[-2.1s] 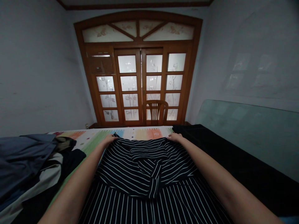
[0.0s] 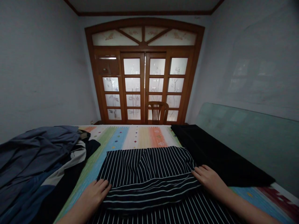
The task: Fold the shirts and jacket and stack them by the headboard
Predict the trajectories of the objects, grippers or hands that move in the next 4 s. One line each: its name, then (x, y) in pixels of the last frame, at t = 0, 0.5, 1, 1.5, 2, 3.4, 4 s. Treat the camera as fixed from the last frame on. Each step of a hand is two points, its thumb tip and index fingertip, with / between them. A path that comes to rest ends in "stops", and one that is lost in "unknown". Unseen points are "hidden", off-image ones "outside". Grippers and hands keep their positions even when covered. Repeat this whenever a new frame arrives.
black shirt with white stripes: (149, 187) (151, 191) (152, 190) (153, 187) (153, 187) (153, 187) (152, 178)
left hand: (100, 191)/(111, 186) (84, 207)/(104, 201) unknown
right hand: (200, 171)/(192, 174) (220, 198)/(205, 193) (219, 205)/(209, 199) (174, 214)/(165, 189) unknown

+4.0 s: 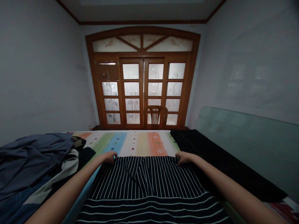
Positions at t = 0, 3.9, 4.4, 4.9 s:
black shirt with white stripes: (149, 192) hidden outside outside

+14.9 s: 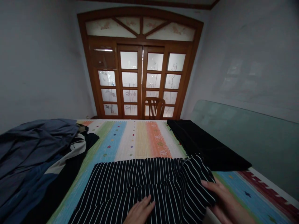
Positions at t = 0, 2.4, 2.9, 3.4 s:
black shirt with white stripes: (149, 187) (116, 185) stops

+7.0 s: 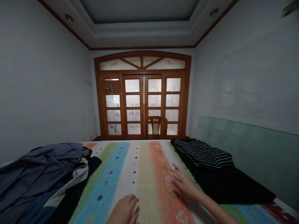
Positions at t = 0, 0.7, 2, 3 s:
grey-blue button shirt: (40, 171) (40, 171) (29, 178) outside
right hand: (176, 179)/(171, 170) (164, 194)/(163, 184) (164, 193)/(162, 186) (159, 195)/(153, 196)

